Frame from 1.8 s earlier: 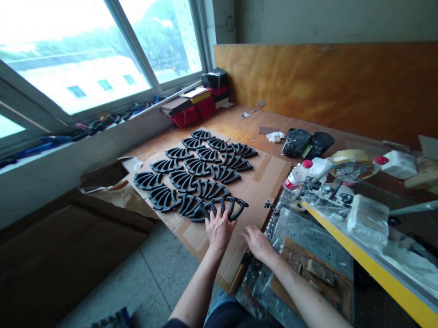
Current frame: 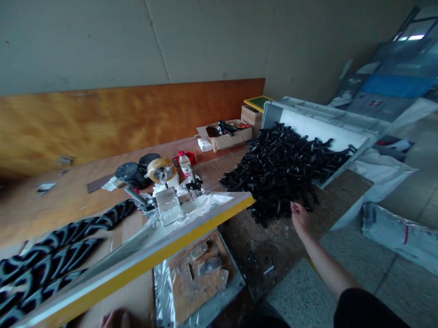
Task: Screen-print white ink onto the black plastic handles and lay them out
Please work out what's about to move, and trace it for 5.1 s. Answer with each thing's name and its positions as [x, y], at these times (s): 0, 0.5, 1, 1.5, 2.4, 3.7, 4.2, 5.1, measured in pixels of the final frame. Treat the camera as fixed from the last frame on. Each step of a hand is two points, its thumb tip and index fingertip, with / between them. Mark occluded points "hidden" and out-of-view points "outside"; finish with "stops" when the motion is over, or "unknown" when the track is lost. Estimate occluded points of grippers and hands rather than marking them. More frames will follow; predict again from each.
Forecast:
hinged screen-printing frame: [154, 239] [154, 239] [154, 239] [154, 239] [203, 260] [206, 262] [195, 207] [195, 207]
small ink-covered squeegee: [169, 206] [169, 206] [169, 206] [169, 206] [169, 206] [165, 253] [147, 223] [147, 223]
black plastic handle: hidden [278, 207] [265, 209] [208, 251] hidden hidden [173, 283] outside
black plastic handle: hidden hidden hidden hidden hidden hidden [190, 271] [201, 256]
right hand: [290, 202]/[289, 202] [277, 203]/[283, 202] [265, 212]/[269, 208] [216, 248]/[208, 246] [225, 220]/[223, 222] [179, 241]/[167, 229] [204, 258]/[208, 255] [220, 240]/[211, 240]

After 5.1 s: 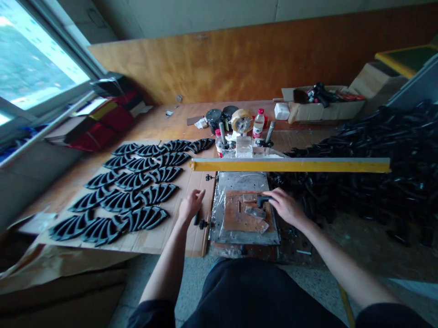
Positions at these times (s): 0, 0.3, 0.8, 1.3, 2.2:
hinged screen-printing frame: [267, 162] [264, 171] [255, 207] [255, 206] [266, 175]
small ink-covered squeegee: [244, 148] [244, 148] [241, 179] [248, 207] [243, 155]
black plastic handle: [197, 217] [190, 211] stops
black plastic handle: [264, 200] [245, 205] hidden hidden [241, 206]
left hand: [204, 191]/[203, 196] [208, 166]/[220, 167] [227, 209]/[224, 201] [226, 208]/[223, 203] [207, 171]/[217, 170]
right hand: [273, 200]/[265, 196] [255, 208]/[248, 204] [247, 184]/[245, 172] [255, 210]/[249, 213] unknown

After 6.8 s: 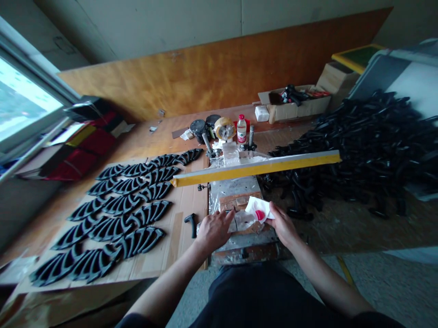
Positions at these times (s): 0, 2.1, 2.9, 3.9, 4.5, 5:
clear bottle with red cap: [244, 220] [205, 152] stops
white tissue: [259, 208] [266, 206] [230, 219] [281, 192] hidden hidden
black plastic handle: [229, 227] [229, 227] [221, 235] [223, 229] [221, 233] [227, 222]
left hand: [231, 232]/[234, 212] [218, 210]/[216, 209] [222, 240]/[224, 235] [223, 237]/[222, 233] [224, 233]/[223, 232] [230, 228]/[229, 227]
right hand: [270, 203]/[263, 205] [269, 200]/[269, 201] [232, 231]/[220, 228] [285, 170]/[280, 172] [268, 153]/[269, 157] [276, 176]/[275, 174]

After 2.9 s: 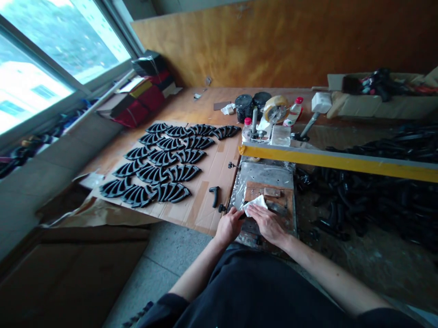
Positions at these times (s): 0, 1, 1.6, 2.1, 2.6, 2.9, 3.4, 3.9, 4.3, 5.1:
hinged screen-printing frame: [301, 155] [301, 155] [301, 155] [301, 155] [301, 155] [301, 155] [288, 201] [277, 200] [278, 201] [305, 155]
small ink-covered squeegee: [281, 137] [281, 137] [281, 137] [281, 137] [281, 137] [281, 137] [281, 137] [270, 194] [273, 204] [281, 139]
white tissue: [255, 205] [323, 199] hidden hidden hidden hidden hidden hidden hidden hidden
black plastic handle: [241, 215] [244, 211] [241, 213] [251, 206] [260, 202] [267, 199] hidden hidden hidden [271, 198]
left hand: [243, 221]/[245, 216] [243, 218]/[243, 214] [245, 215]/[243, 213] [254, 213]/[251, 211] [303, 207]/[306, 198] [247, 171]/[245, 168] [245, 186]/[249, 186] [248, 200]/[244, 190] [248, 200]/[244, 191] [243, 153]/[250, 153]
right hand: [254, 216]/[243, 208] [340, 177]/[329, 177] [320, 151]/[319, 155] [321, 180]/[321, 177] [337, 199]/[335, 194] [276, 202]/[268, 199] [323, 179]/[314, 175] [274, 196]/[271, 198] [278, 205]/[269, 204] [301, 185]/[304, 186]

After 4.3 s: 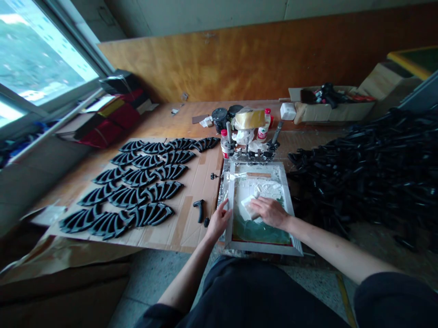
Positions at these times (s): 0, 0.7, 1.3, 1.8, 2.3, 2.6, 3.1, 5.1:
hinged screen-printing frame: [260, 206] [274, 161] [271, 163] [271, 163] [265, 207] [259, 206] [260, 206] [275, 160]
small ink-covered squeegee: [255, 210] [254, 147] [254, 147] [254, 147] [254, 147] [252, 179] [258, 205] [253, 146]
black plastic handle: hidden [253, 204] [196, 206] [197, 214] [192, 212] stops
black plastic handle: hidden hidden [300, 210] [288, 199] hidden hidden hidden [184, 215]
left hand: [231, 210]/[228, 200] [216, 166]/[224, 164] [210, 206]/[211, 217] [204, 196]/[203, 202] [223, 195]/[229, 194] [232, 208]/[227, 198] [231, 207]/[228, 201] [195, 212]/[192, 223]
right hand: [259, 210]/[252, 210] [277, 187]/[281, 188] [299, 208]/[293, 207] [287, 204]/[282, 196] unknown

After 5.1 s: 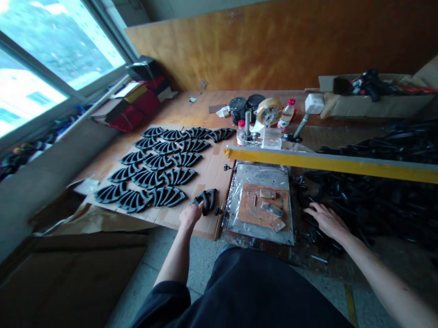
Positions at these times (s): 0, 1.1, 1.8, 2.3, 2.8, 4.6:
hinged screen-printing frame: [294, 157] [281, 204] [273, 201] [273, 202] [298, 170] [277, 204]
small ink-covered squeegee: [272, 139] [272, 139] [272, 210] [268, 188] [271, 148] [271, 148]
black plastic handle: [311, 210] hidden hidden hidden [194, 209] [194, 209]
left hand: [207, 200]/[203, 209] [239, 192]/[242, 189] [242, 200]/[241, 194] [243, 199]/[241, 193] [229, 156]/[243, 157] [241, 196]/[242, 190]
right hand: [323, 217]/[306, 213] [314, 184]/[309, 180] [275, 209]/[267, 212] [267, 195]/[261, 188] unknown

